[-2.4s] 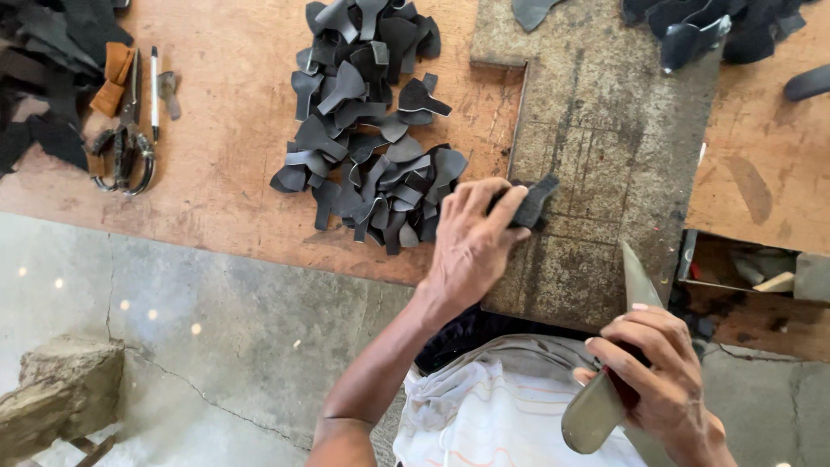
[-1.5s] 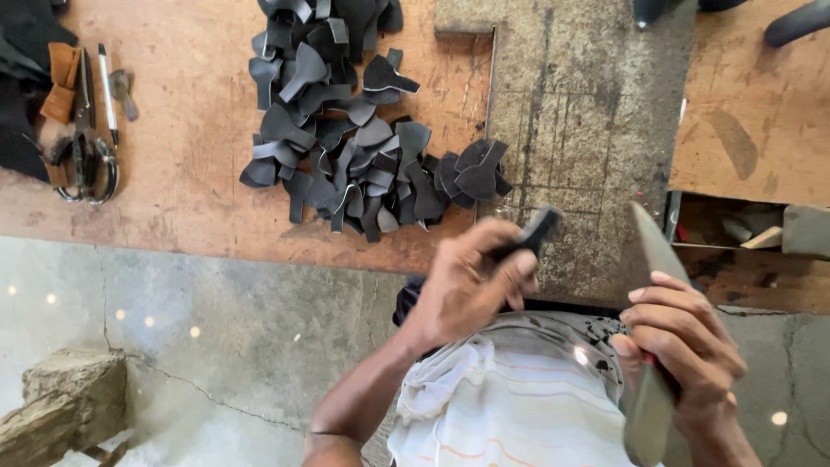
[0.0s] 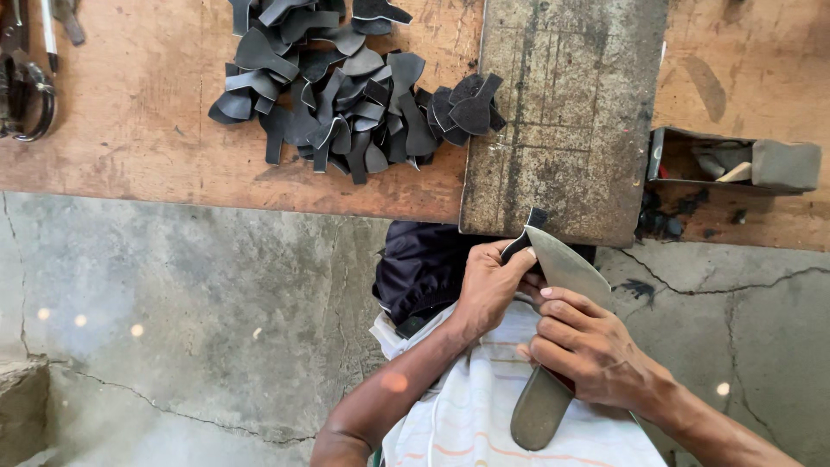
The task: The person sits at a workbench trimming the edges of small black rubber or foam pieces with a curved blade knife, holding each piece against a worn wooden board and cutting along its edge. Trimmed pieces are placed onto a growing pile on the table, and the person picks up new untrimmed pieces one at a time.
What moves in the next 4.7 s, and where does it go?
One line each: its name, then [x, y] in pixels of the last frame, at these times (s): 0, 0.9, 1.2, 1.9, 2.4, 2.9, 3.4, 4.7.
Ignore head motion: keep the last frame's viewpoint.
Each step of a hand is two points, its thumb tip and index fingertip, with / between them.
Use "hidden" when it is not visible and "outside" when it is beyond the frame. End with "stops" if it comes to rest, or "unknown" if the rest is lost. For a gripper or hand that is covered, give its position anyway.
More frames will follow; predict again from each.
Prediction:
curved steel knife: [565, 318] [569, 329] [568, 323] [542, 319] [562, 329] [549, 316] [540, 304] [585, 277]
black flared rubber piece: [524, 241] [522, 248] [524, 250] [522, 270] [523, 265] [516, 266] [517, 272] [531, 264]
left hand: [533, 248]/[545, 260] [528, 246]/[542, 265] [534, 252]/[536, 279] [528, 281]/[540, 286] [533, 271]/[540, 292] [523, 269]/[534, 285] [529, 281]/[537, 287] [528, 271]/[544, 292]
right hand: [524, 357]/[540, 348] [531, 368]/[540, 360] [533, 361]/[550, 359] [526, 361]/[511, 344] [533, 365]/[536, 354] [531, 357]/[523, 341] [523, 342]/[519, 329] [545, 308]/[557, 294]

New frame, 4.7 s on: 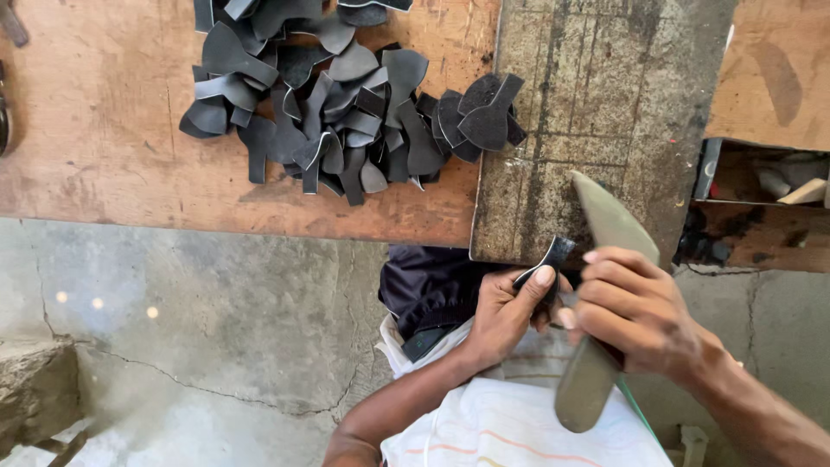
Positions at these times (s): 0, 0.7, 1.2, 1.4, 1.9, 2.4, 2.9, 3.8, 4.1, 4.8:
curved steel knife: [610, 292] [594, 350] [579, 329] [587, 335] [593, 325] [605, 359] [571, 340] [665, 328] [644, 331] [584, 346]
black flared rubber piece: [547, 265] [530, 255] [536, 259] [539, 260] [546, 266] [550, 270] [543, 284] [540, 273] [525, 271] [515, 256]
left hand: [544, 274]/[561, 294] [538, 262]/[548, 290] [549, 263]/[558, 281] [550, 263]/[561, 284] [555, 271]/[559, 292] [562, 281]/[564, 306] [552, 293]/[564, 296] [539, 280]/[556, 301] [529, 287]/[542, 303] [535, 265]/[551, 280]
right hand: [563, 323]/[577, 309] [560, 409]/[574, 397] [549, 376]/[549, 361] [551, 389]/[555, 371] [555, 373]/[559, 357] [563, 410]/[578, 397] [551, 386]/[543, 365] [610, 330]/[630, 343] [589, 346]/[612, 354] [548, 399]/[557, 384]

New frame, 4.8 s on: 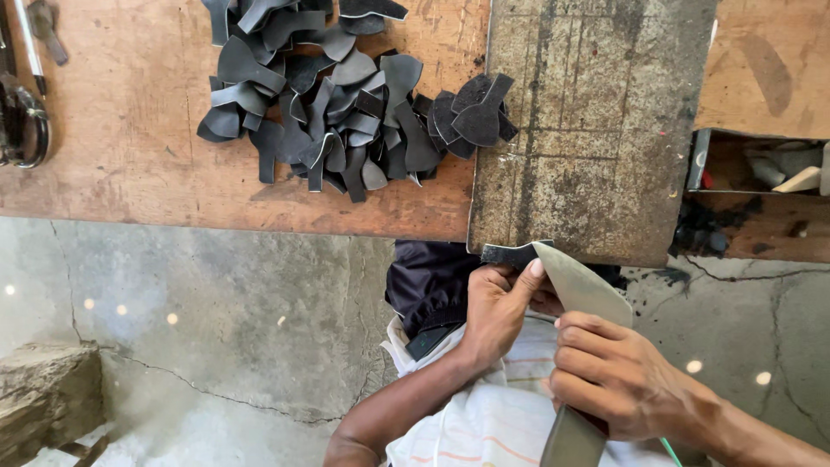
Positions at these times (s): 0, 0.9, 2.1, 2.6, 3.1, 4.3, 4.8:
curved steel knife: [587, 344] [594, 336] [598, 338] [576, 298] [620, 359] [592, 271] [603, 349]
black flared rubber piece: [519, 257] [530, 243] [533, 252] [540, 264] [544, 260] [547, 275] [539, 263]
left hand: [539, 265]/[556, 281] [548, 252]/[564, 283] [552, 262]/[562, 291] [558, 276]/[553, 299] [560, 273]/[575, 298] [560, 287]/[561, 317] [560, 270]/[573, 302]
right hand: [552, 397]/[561, 382] [562, 392]/[572, 377] [565, 401]/[575, 381] [543, 352]/[549, 341] [580, 431]/[601, 415] [558, 313]/[569, 296] [573, 413]/[581, 397]

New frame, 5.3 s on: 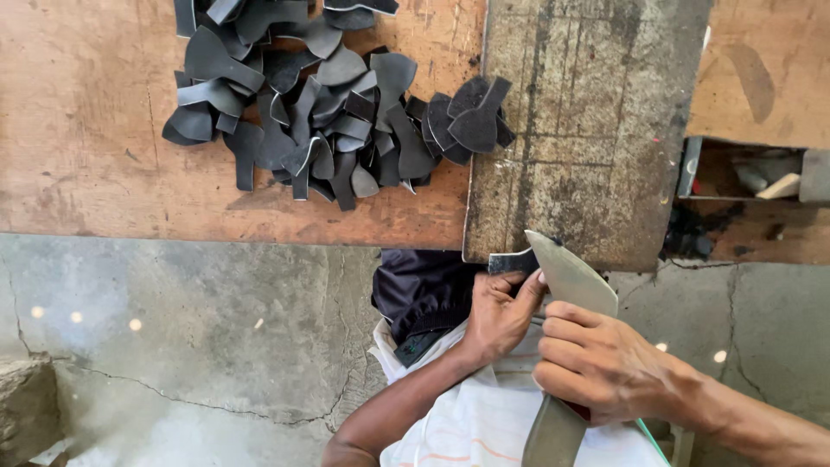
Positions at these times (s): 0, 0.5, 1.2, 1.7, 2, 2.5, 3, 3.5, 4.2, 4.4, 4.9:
curved steel knife: [573, 335] [590, 287] [612, 279] [606, 280] [610, 311] [554, 328] [566, 332] [572, 335] [554, 324] [546, 321] [592, 311]
black flared rubber piece: [521, 261] [532, 268] [522, 236] [519, 248] [512, 235] [512, 235] [514, 242] [513, 239] [517, 260] [510, 258] [525, 251]
left hand: [544, 274]/[548, 297] [539, 281]/[554, 305] [533, 259]/[520, 215] [525, 248]/[521, 233] [520, 267]/[506, 270] [519, 259]/[527, 282] [515, 258]/[534, 286] [531, 250]/[545, 284] [544, 282]/[545, 299] [540, 290]/[539, 300] [539, 268]/[553, 294]
right hand: [558, 393]/[563, 374] [557, 333]/[570, 313] [556, 302]/[579, 301] [552, 297]/[575, 301] [556, 339]/[580, 337] [536, 381]/[532, 366] [548, 386]/[544, 369] [559, 396]/[552, 375] [552, 384]/[553, 367] [544, 373]/[545, 356] [558, 356]/[568, 341]

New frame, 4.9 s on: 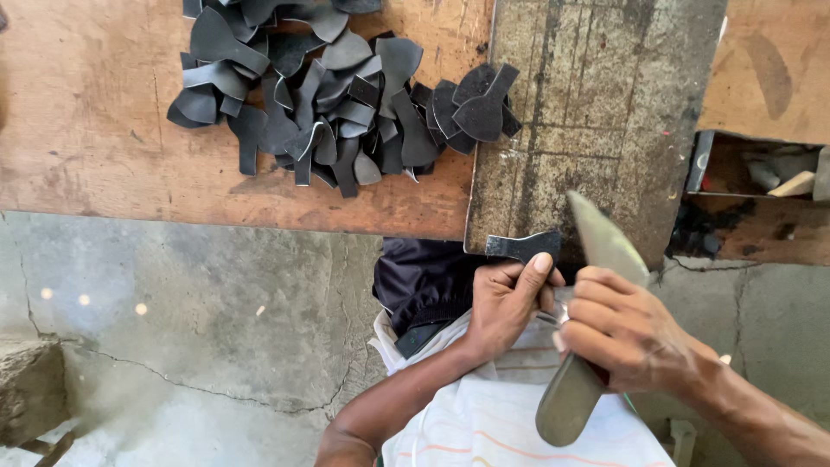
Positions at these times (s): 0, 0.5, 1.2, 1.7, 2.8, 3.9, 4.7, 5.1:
curved steel knife: [597, 309] [646, 296] [631, 297] [581, 340] [588, 345] [579, 331] [659, 291] [666, 301]
black flared rubber piece: [530, 246] [527, 238] [535, 250] [521, 247] [533, 252] [528, 245] [545, 275] [536, 214]
left hand: [544, 264]/[557, 291] [549, 282]/[552, 255] [532, 261]/[528, 245] [528, 253]/[538, 274] [541, 257]/[542, 290] [537, 254]/[546, 277] [544, 275]/[551, 280] [542, 217]/[508, 200]
right hand: [560, 353]/[570, 338] [590, 309]/[617, 319] [578, 317]/[601, 323] [561, 405]/[559, 384] [581, 424]/[576, 393] [568, 390]/[568, 370] [604, 296]/[627, 307] [616, 302]/[636, 317]

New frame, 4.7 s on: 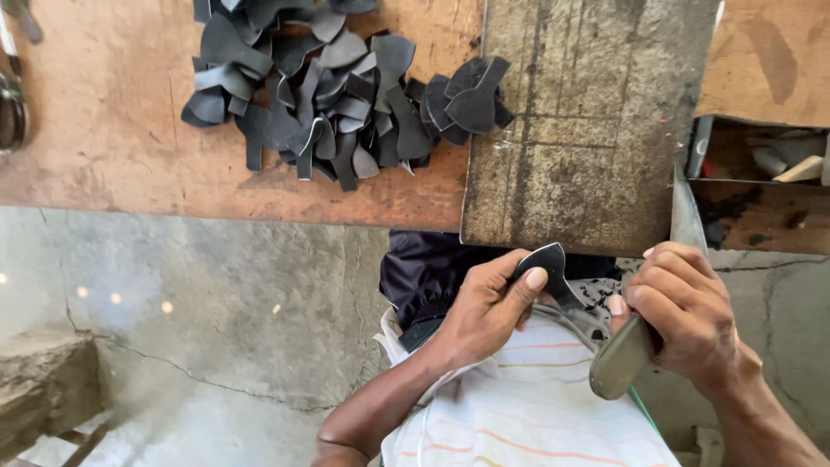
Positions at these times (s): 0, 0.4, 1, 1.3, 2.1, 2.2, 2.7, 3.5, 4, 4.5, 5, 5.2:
curved steel knife: [668, 285] [675, 296] [605, 328] [568, 319] [574, 330] [572, 329] [574, 303] [595, 338] [576, 321] [636, 276] [632, 291] [619, 298]
black flared rubber piece: [549, 270] [539, 208] [526, 224] [523, 221] [529, 238] [529, 239] [536, 269] [540, 253] [538, 274] [538, 264] [521, 217] [527, 213]
left hand: [547, 269]/[556, 275] [545, 211]/[511, 194] [515, 248]/[513, 226] [531, 262]/[526, 274] [547, 252]/[549, 281] [546, 254]/[545, 283] [555, 286]/[553, 316] [557, 270]/[556, 300] [561, 293]/[568, 306] [541, 283]/[556, 311] [545, 273]/[543, 303] [528, 241]/[517, 212]
right hand: [611, 291]/[635, 302] [623, 297]/[644, 312] [562, 377]/[578, 368] [541, 375]/[547, 358] [563, 398]/[560, 373] [563, 398]/[559, 370] [564, 367]/[562, 339] [569, 405]/[574, 384] [572, 397]/[570, 369] [593, 313]/[600, 301] [578, 320]/[594, 312] [570, 321]/[590, 315]

